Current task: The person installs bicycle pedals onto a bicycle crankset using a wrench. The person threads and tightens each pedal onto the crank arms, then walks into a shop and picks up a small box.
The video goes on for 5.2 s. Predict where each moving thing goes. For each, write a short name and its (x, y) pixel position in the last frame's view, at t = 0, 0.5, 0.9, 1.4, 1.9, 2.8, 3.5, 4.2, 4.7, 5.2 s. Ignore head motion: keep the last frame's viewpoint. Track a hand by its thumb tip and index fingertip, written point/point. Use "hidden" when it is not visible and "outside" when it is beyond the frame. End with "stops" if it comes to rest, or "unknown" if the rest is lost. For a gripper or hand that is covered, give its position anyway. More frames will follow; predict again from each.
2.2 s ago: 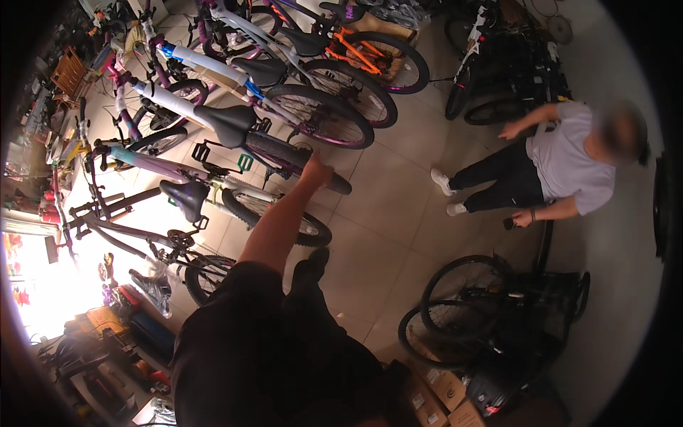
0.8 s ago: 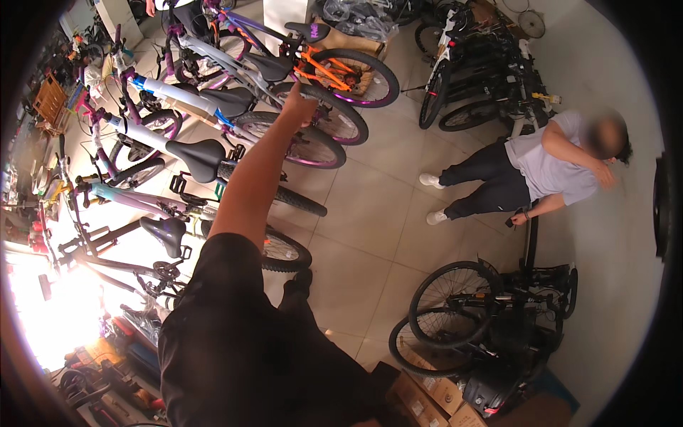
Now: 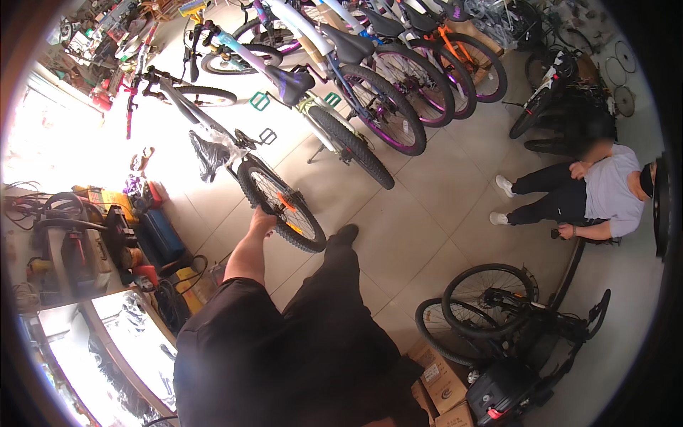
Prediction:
left hand: (275, 215)/(263, 205) (311, 140)/(311, 123) (342, 90)/(334, 68) (395, 41)/(387, 23) (361, 230)/(354, 234) (413, 311)/(406, 300) outside outside outside outside
right hand: (394, 330)/(390, 331) (384, 334)/(379, 334) (379, 327)/(374, 327) (369, 322)/(365, 321) (297, 341)/(297, 341) (279, 395)/(278, 390) outside outside stops

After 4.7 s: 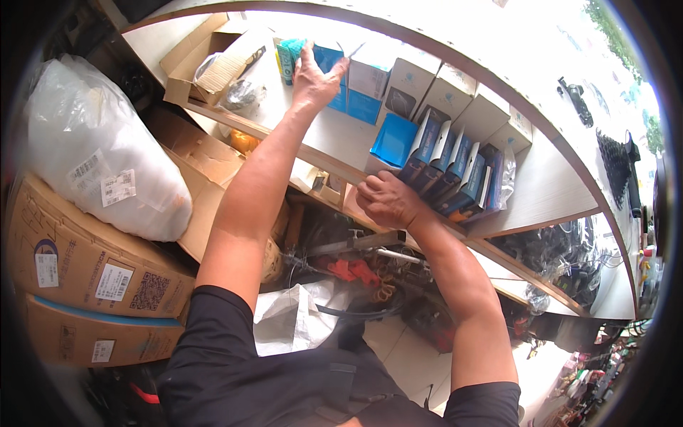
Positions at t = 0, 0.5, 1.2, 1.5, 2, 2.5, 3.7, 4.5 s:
small blue and white phone-holder box: (370, 70) (379, 61) (323, 118) (308, 208) (319, 296) (365, 386) (524, 388) (561, 385)
left hand: (347, 62)/(309, 39) (360, 77)/(360, 50) (320, 155)/(281, 126) (286, 273)/(296, 231) (303, 378)/(305, 334) (373, 421)/(378, 398) (547, 406)/(541, 401) (580, 392)/(573, 389)
right hand: (371, 204)/(367, 197) (368, 199)/(362, 190) (371, 206)/(366, 201) (371, 209)/(367, 205) (359, 328)/(345, 305) (390, 424)/(387, 405) (540, 414)/(536, 405) (574, 399)/(571, 395)

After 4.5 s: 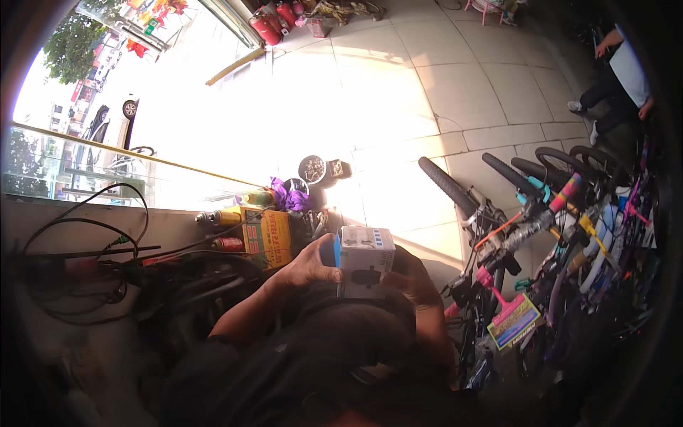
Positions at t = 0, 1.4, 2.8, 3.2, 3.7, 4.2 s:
small blue and white phone-holder box: (364, 262) (218, 17) (158, 38) (153, 43) (165, 28) (176, 19)
left hand: (342, 277)/(352, 240) (209, 15)/(210, 26) (155, 37)/(154, 41) (153, 38)/(150, 46) (164, 26)/(164, 32) (179, 16)/(178, 17)
right hand: (381, 278)/(374, 244) (227, 8)/(225, 15) (157, 30)/(162, 37) (148, 38)/(153, 47) (154, 31)/(162, 33) (165, 22)/(172, 27)

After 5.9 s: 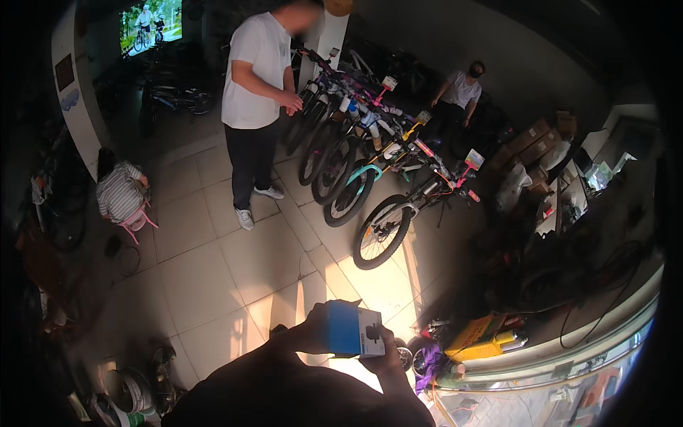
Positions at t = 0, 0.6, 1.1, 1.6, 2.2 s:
small blue and white phone-holder box: (354, 329) (346, 251) (358, 268) (371, 307) (382, 347)
left hand: (352, 343)/(356, 310) (340, 280)/(356, 242) (346, 277)/(359, 259) (374, 305)/(380, 296) (374, 344)/(385, 335)
right hand: (383, 327)/(361, 323) (378, 260)/(355, 251) (388, 281)/(367, 270) (410, 316)/(402, 309) (398, 353)/(408, 347)

